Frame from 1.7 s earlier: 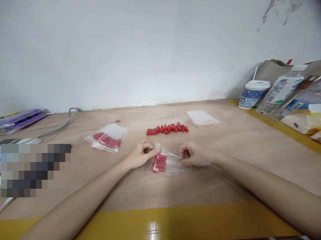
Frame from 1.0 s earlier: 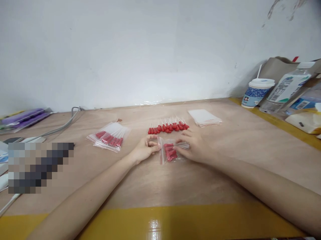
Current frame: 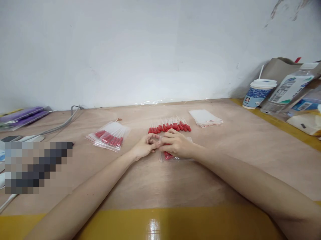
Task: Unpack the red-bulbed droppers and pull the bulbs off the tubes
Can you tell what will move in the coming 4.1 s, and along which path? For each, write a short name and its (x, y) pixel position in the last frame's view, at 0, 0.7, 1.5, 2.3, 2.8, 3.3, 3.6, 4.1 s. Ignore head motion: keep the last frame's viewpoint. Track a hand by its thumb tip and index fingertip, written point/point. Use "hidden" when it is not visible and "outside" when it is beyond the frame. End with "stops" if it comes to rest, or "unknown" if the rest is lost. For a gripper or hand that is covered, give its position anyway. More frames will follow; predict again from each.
left hand: (164, 145)/(161, 139) (163, 141)/(161, 149) (160, 143)/(162, 145) (156, 144)/(156, 143) (163, 147)/(167, 138) (166, 150)/(170, 145) (166, 148)/(168, 146) (165, 150)/(170, 146)
right hand: (161, 148)/(162, 150) (163, 146)/(164, 148) (162, 144)/(162, 146) (169, 139)/(168, 140) (178, 149)/(175, 142) (177, 148)/(175, 140) (177, 148)/(176, 140) (177, 148)/(177, 143)

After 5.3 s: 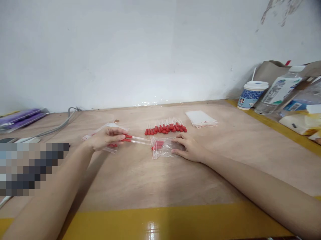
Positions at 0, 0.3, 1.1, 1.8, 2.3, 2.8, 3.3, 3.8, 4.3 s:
bunch of red-bulbed droppers: (134, 139) (125, 120) (148, 128) (148, 129) (148, 129) (148, 129) (148, 129) (148, 129) hidden
bunch of red-bulbed droppers: (165, 146) (165, 146) (165, 146) (164, 148) (158, 151) (136, 141) (141, 129) stops
left hand: (128, 135)/(128, 133) (124, 121)/(123, 119) (151, 132)/(149, 128) (160, 151)/(158, 147) (156, 154)/(154, 154) (133, 139)/(134, 138) (136, 132)/(140, 131) (145, 139)/(143, 129) (149, 134)/(149, 129)

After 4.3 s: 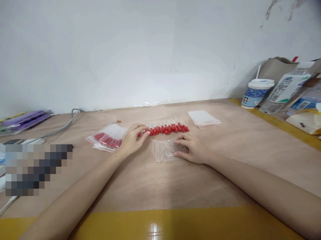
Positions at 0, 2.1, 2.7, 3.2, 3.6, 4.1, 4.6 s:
clear zip bag: (168, 151) (201, 118) stops
clear zip bag: (109, 137) (108, 140) (162, 161) (166, 152) (166, 153) (165, 156) (165, 156)
left hand: (151, 134)/(151, 129) (106, 135)/(101, 135) (168, 153)/(165, 146) (158, 150)/(153, 139) (160, 151)/(154, 140) (160, 153)/(156, 142) (160, 151)/(156, 139)
right hand: (176, 155)/(172, 144) (199, 123)/(200, 120) (172, 155)/(172, 149) (175, 149)/(176, 146) (165, 147)/(159, 148) (158, 148)/(155, 150) (160, 148)/(157, 150)

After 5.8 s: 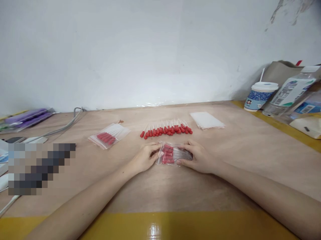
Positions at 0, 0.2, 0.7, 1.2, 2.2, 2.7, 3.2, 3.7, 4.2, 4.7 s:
bunch of red-bulbed droppers: hidden hidden (173, 155) (172, 154) (161, 154) (122, 121) (143, 128) (142, 130) stops
left hand: (163, 152)/(168, 152) (167, 156)/(168, 149) (168, 160)/(169, 152) (166, 160)/(170, 152) (157, 156)/(165, 152) (121, 125)/(121, 122) (144, 128)/(143, 125) (141, 129)/(141, 130) (138, 129)/(137, 127) (166, 164)/(171, 146)
right hand: (179, 162)/(176, 150) (179, 160)/(175, 149) (180, 159)/(177, 150) (179, 157)/(174, 148) (181, 157)/(177, 148) (181, 157)/(177, 148) (181, 157)/(177, 148) (183, 158)/(178, 148) (183, 158)/(177, 143) (187, 165)/(177, 147)

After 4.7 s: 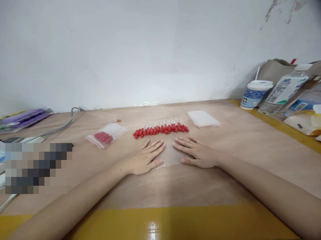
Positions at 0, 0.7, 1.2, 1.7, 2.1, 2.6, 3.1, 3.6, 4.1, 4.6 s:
clear zip bag: (171, 153) (173, 151) (222, 120) (210, 121) stops
clear zip bag: (106, 135) (106, 135) (109, 133) (108, 125) (166, 146) (161, 147) (164, 147) (165, 146) (167, 148) (169, 148)
left hand: (162, 162)/(168, 145) (151, 149)/(154, 136) (117, 136)/(110, 132) (111, 127)/(115, 125) (164, 151)/(169, 145) (158, 142)/(153, 135) (158, 148)/(154, 139) (161, 148)/(157, 145) (160, 143)/(158, 146) (156, 142)/(154, 150)
right hand: (183, 162)/(173, 146) (182, 141)/(186, 142) (216, 118)/(227, 114) (195, 132)/(197, 124) (187, 139)/(185, 135) (170, 153)/(164, 143) (174, 150)/(166, 144) (151, 156)/(161, 151) (158, 146)/(161, 152) (160, 148)/(162, 151)

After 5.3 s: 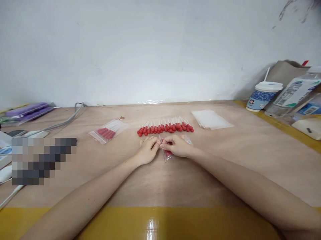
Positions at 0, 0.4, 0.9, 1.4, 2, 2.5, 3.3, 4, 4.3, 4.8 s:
bunch of red-bulbed droppers: hidden hidden hidden hidden (169, 141) (168, 142) (146, 125) (143, 126) (143, 126) (140, 128)
left hand: (160, 142)/(158, 149) (155, 145)/(154, 149) (156, 145)/(160, 147) (168, 153)/(163, 142) (164, 146)/(166, 136) (169, 147)/(166, 141) (146, 123)/(150, 124) (150, 130)/(151, 126) (151, 132)/(152, 123) (167, 152)/(170, 146)
right hand: (160, 145)/(166, 152) (168, 139)/(171, 147) (180, 150)/(181, 145) (179, 146)/(182, 145) (181, 147)/(182, 145) (181, 148)/(181, 145) (181, 149)/(180, 145) stops

